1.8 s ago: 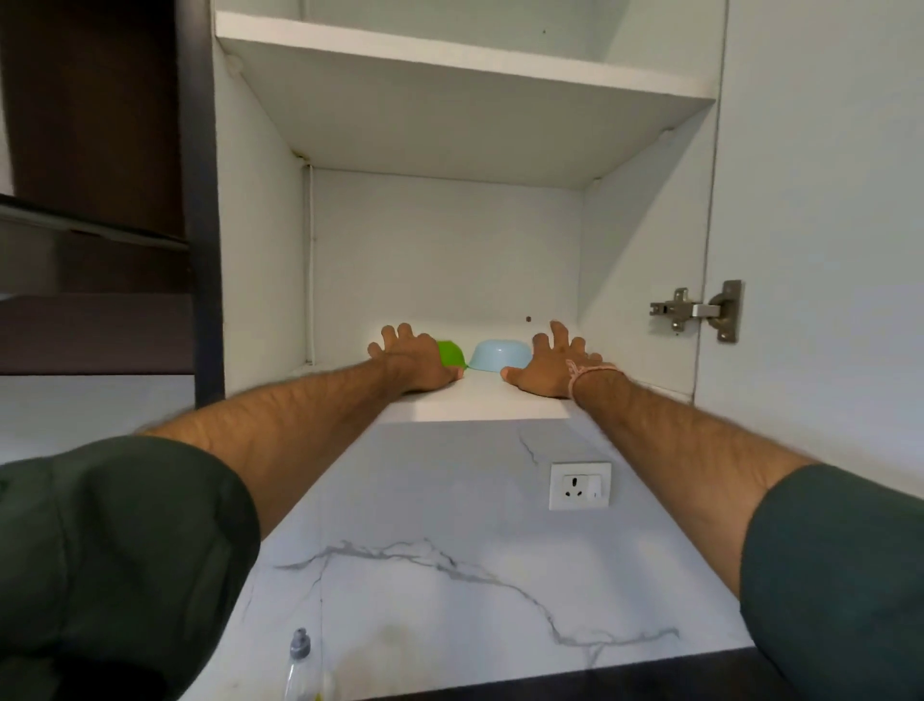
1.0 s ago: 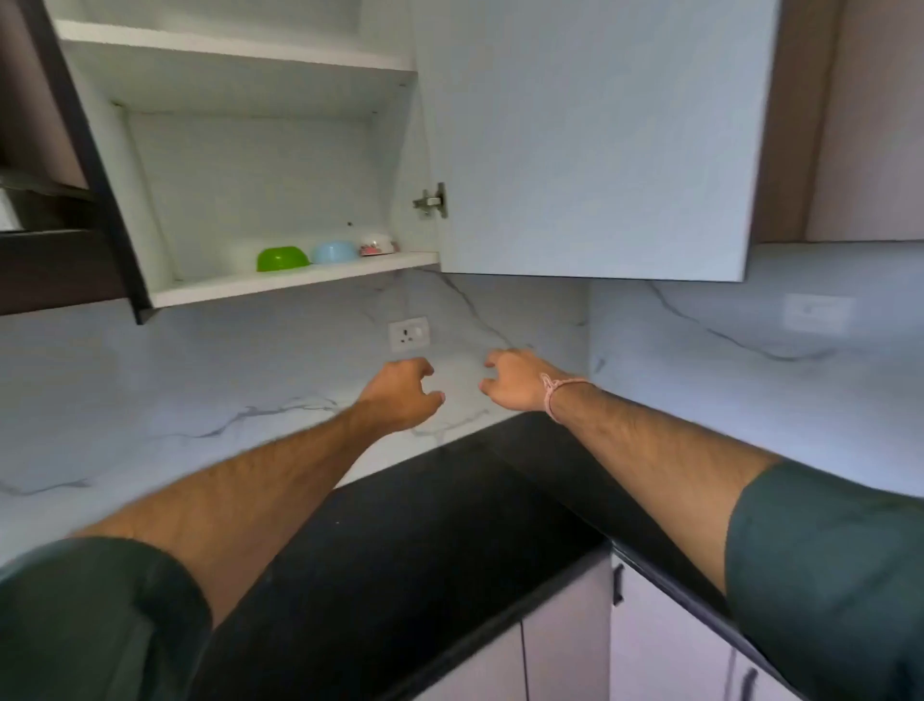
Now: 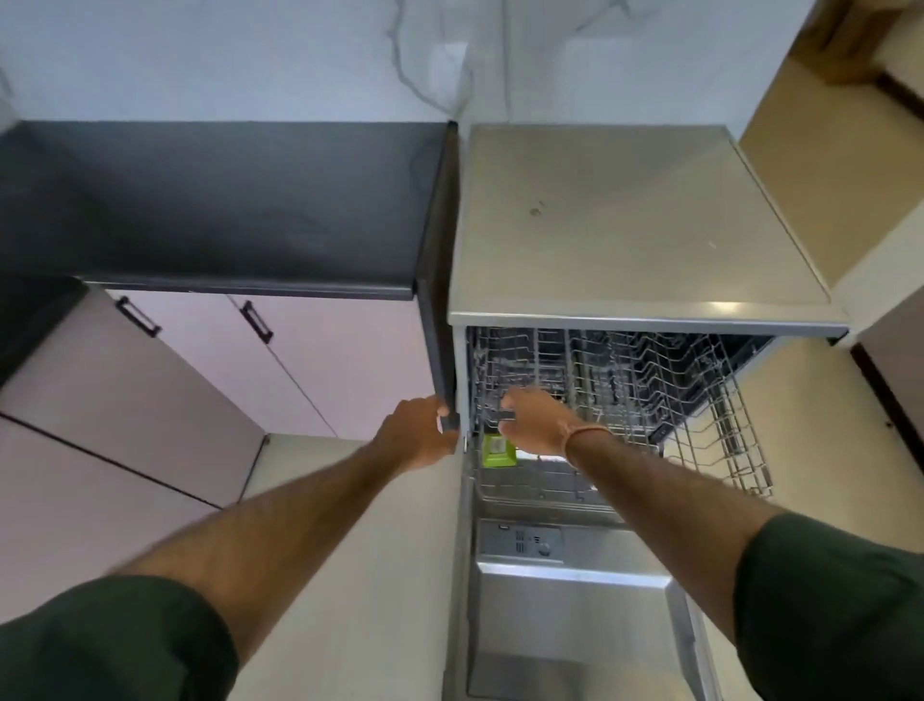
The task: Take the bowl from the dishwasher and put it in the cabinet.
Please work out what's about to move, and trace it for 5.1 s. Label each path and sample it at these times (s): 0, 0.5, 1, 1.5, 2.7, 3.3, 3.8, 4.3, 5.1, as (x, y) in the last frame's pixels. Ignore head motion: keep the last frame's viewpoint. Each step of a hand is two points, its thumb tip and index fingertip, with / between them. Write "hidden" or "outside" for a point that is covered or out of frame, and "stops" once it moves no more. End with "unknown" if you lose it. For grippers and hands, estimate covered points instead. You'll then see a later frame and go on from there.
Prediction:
small lime-green bowl: (498, 449) (511, 454) (511, 450) (485, 384) hidden hidden hidden hidden hidden
small cream bowl: hidden (603, 468) (597, 461) (527, 384) hidden hidden hidden outside hidden
left hand: (457, 432)/(445, 413) (507, 460)/(507, 425) (506, 460)/(507, 429) (494, 418)/(484, 365) unknown
right hand: (508, 424)/(505, 409) (601, 481)/(595, 428) (597, 479)/(593, 421) (530, 408)/(525, 357) unknown

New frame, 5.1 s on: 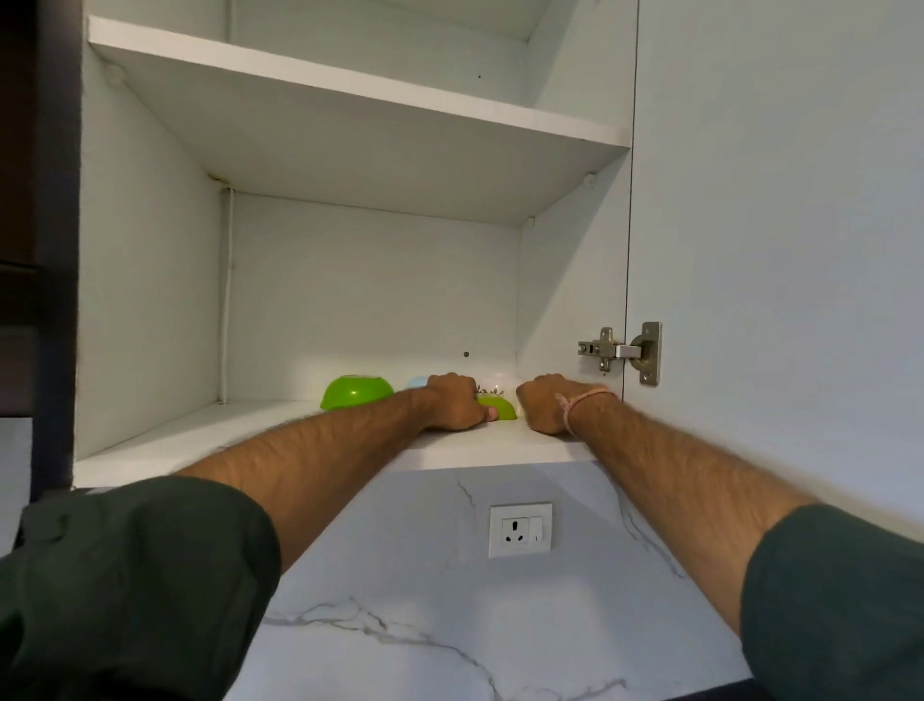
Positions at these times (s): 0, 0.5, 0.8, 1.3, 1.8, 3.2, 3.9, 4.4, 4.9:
brown cabinet door with white inner face: (787, 231) (787, 231) (787, 231) (787, 231) outside (375, 12) (435, 183) (417, 204) (417, 204)
left hand: (497, 410)/(470, 396) (497, 410)/(468, 378) (495, 416)/(465, 428) (909, 651)/(797, 582) unknown
right hand: (536, 409)/(531, 402) (534, 407)/(534, 384) (546, 418)/(549, 396) (868, 575)/(830, 510) unknown

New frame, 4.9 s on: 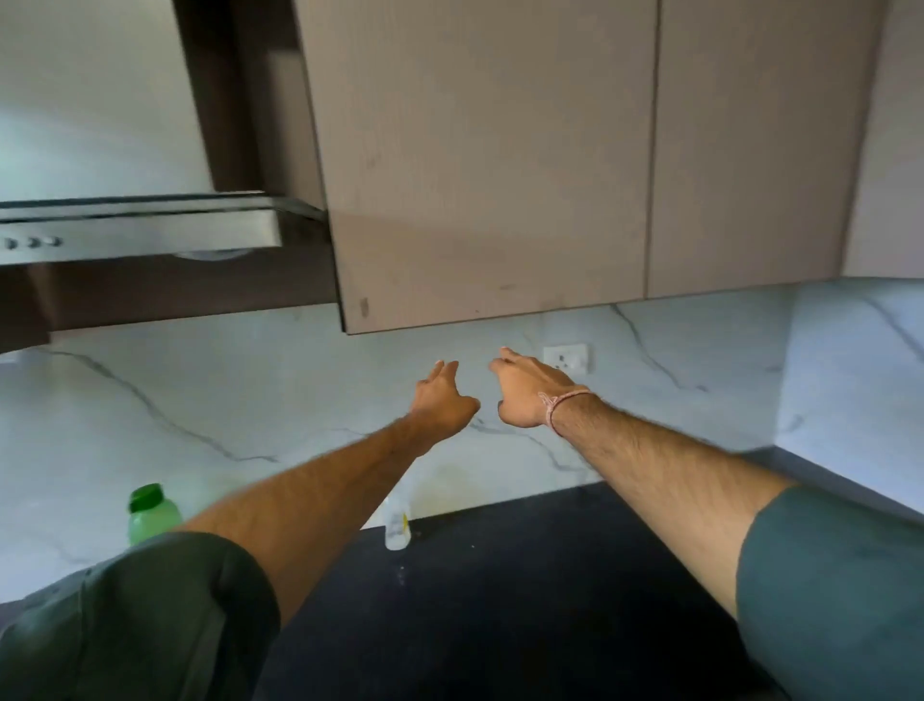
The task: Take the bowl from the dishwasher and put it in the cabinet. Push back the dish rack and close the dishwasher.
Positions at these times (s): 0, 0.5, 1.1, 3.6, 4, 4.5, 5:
left hand: (471, 400)/(452, 359) (678, 612)/(664, 554) outside unknown
right hand: (510, 403)/(498, 368) (758, 680)/(746, 606) unknown

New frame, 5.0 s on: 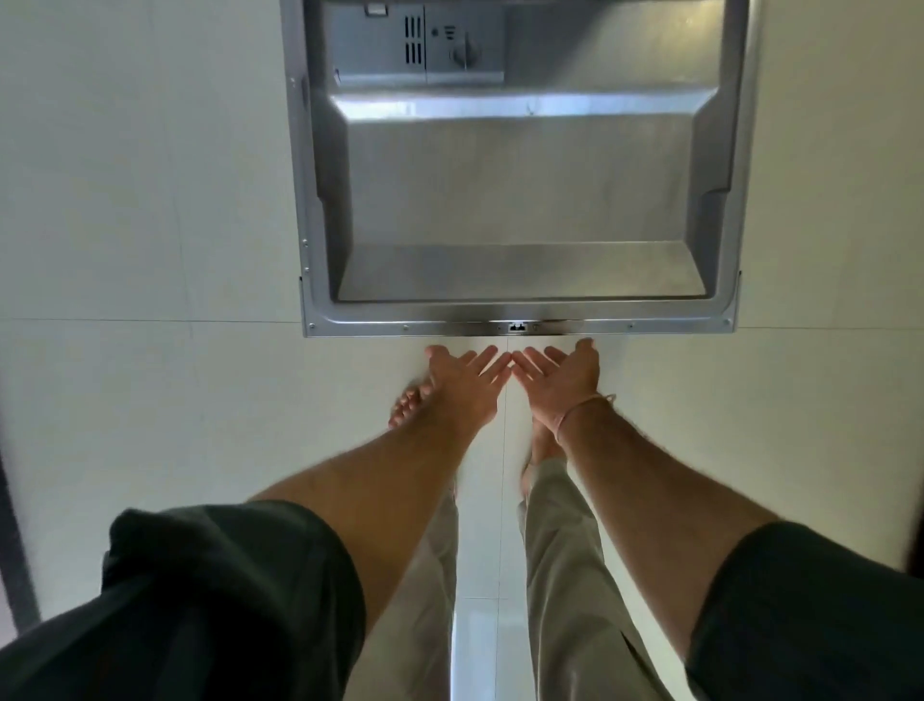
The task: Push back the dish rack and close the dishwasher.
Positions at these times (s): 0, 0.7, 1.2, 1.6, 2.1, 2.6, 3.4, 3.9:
stainless steel dishwasher door: (523, 116) (525, 105) outside outside hidden hidden hidden hidden
left hand: (441, 348)/(479, 351) (446, 335)/(485, 321) (437, 301)/(494, 297) outside/(472, 4) unknown
right hand: (577, 340)/(539, 346) (567, 330)/(537, 317) (647, 304)/(582, 296) outside/(787, 19) unknown

